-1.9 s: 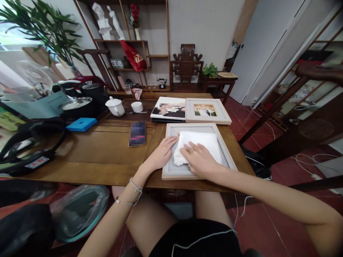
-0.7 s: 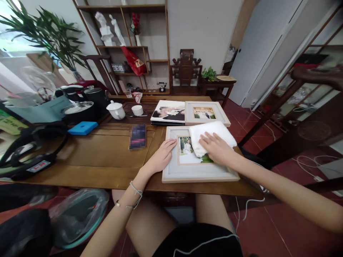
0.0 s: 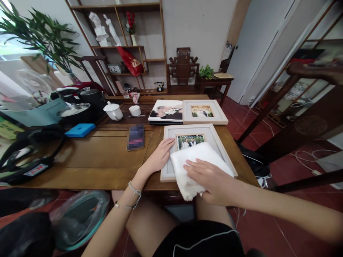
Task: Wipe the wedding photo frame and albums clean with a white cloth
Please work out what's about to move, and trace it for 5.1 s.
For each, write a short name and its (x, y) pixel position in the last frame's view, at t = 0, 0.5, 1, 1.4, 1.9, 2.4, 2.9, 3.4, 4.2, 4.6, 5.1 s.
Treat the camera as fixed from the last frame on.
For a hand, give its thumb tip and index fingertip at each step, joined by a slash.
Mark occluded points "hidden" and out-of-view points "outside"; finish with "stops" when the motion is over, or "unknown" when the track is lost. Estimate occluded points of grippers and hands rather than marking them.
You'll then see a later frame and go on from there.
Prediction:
folded white cloth: (199, 167) (216, 127) (202, 143) (226, 150) (215, 129) (222, 167) (209, 134) (203, 161) (230, 161) (195, 151) (211, 162)
right hand: (203, 189)/(186, 177) (212, 135)/(204, 132) (206, 160)/(191, 154) (228, 159)/(213, 149) (209, 140)/(202, 134) (217, 177)/(207, 170) (204, 144)/(199, 133) (197, 179)/(190, 171) (216, 173)/(205, 161) (189, 164)/(178, 155) (213, 179)/(193, 168)

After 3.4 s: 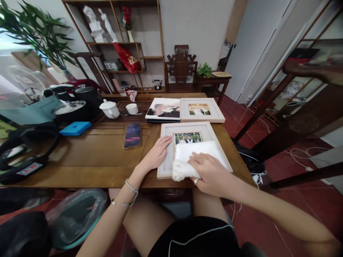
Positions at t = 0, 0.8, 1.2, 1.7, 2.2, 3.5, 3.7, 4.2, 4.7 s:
folded white cloth: (199, 158) (225, 159) (191, 148) (207, 159) (204, 133) (195, 130) (192, 137) (210, 123) (207, 162)
right hand: (192, 175)/(186, 168) (212, 170)/(202, 158) (185, 162)/(174, 153) (209, 176)/(190, 166) (196, 138)/(188, 136) (194, 140)/(182, 138) (198, 147)/(186, 147) (208, 132)/(199, 124) (211, 178)/(191, 168)

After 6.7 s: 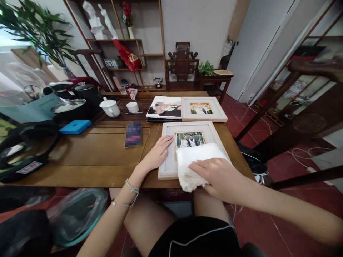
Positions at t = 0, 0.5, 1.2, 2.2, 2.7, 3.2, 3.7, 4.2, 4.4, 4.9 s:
folded white cloth: (202, 163) (203, 124) (200, 157) (186, 161) (217, 153) (186, 160) (201, 136) (180, 120) (186, 123) (194, 127)
right hand: (207, 179)/(194, 173) (200, 134)/(192, 127) (199, 167)/(193, 163) (181, 177)/(175, 170) (219, 164)/(210, 166) (176, 178)/(174, 173) (198, 143)/(189, 141) (186, 130)/(172, 130) (193, 134)/(180, 137) (193, 133)/(184, 132)

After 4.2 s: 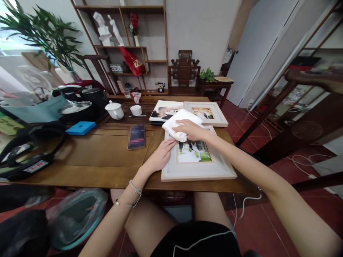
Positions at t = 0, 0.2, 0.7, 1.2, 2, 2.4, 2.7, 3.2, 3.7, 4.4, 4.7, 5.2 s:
folded white cloth: (182, 124) (188, 127) (196, 131) (204, 127) (208, 136) (208, 160) (208, 128) (210, 166) (202, 136) (204, 164) (212, 137) (210, 165)
right hand: (188, 134)/(174, 133) (195, 138)/(182, 141) (195, 136)/(186, 136) (207, 138)/(192, 133) (203, 151)/(193, 140) (212, 177)/(192, 163) (209, 141)/(197, 132) (204, 183)/(193, 173) (198, 147)/(190, 133) (203, 178)/(189, 160) (206, 147)/(200, 133) (208, 180)/(194, 163)

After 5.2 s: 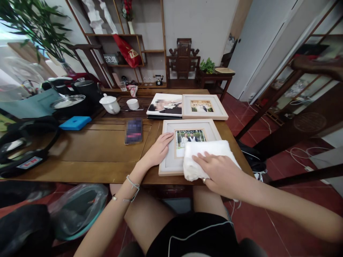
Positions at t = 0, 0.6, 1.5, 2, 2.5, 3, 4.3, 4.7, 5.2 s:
folded white cloth: (209, 159) (202, 128) (202, 125) (186, 160) (189, 152) (182, 121) (205, 155) (211, 123) (210, 157)
right hand: (206, 174)/(192, 158) (198, 142)/(188, 129) (197, 135)/(189, 123) (176, 178)/(169, 161) (182, 161)/(175, 151) (184, 131)/(170, 128) (204, 172)/(186, 157) (209, 136)/(200, 126) (203, 170)/(191, 158)

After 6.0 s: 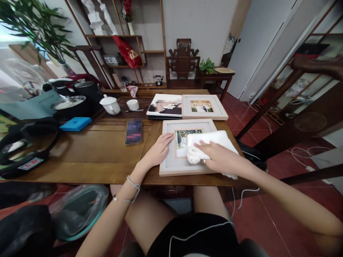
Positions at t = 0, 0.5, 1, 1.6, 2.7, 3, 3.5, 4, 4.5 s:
folded white cloth: (212, 148) (208, 139) (207, 139) (208, 145) (200, 156) (202, 130) (181, 122) (192, 147) (208, 159)
right hand: (207, 162)/(190, 151) (204, 150)/(191, 136) (199, 154)/(189, 140) (203, 156)/(191, 142) (202, 168)/(182, 157) (197, 139)/(185, 128) (185, 130)/(172, 125) (183, 159)/(178, 152) (202, 168)/(191, 162)

